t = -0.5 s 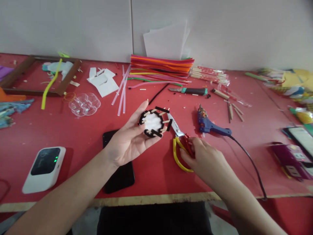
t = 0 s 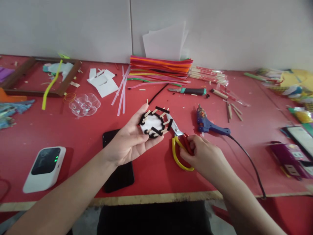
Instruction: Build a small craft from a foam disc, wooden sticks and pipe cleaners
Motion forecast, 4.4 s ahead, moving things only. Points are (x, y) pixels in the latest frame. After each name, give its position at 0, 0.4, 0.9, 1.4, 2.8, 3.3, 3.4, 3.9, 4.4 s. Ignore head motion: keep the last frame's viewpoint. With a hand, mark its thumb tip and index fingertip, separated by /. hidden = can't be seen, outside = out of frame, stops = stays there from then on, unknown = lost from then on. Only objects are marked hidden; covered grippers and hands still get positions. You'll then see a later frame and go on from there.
white foam disc craft with sticks and black pipe cleaners: (154, 124) (156, 126) (158, 125) (145, 112) (149, 119) (149, 120) (150, 120) (157, 124) (153, 123)
scissors with yellow and red handles: (179, 136) (179, 135) (179, 135) (179, 134) (186, 133) (186, 133) (186, 134) (188, 135) (186, 137)
left hand: (151, 136)/(146, 104) (153, 136)/(145, 103) (155, 136)/(153, 104) (129, 105)/(148, 113) (134, 111)/(157, 124) (135, 112)/(157, 125) (135, 112)/(157, 125) (144, 117)/(149, 119) (143, 115)/(147, 119)
right hand: (183, 148)/(188, 146) (216, 130)/(211, 118) (211, 129)/(211, 120) (189, 148)/(190, 141) (183, 140)/(196, 141) (184, 140)/(195, 142) (185, 141)/(195, 142) (186, 142)/(198, 143) (186, 144)/(197, 144)

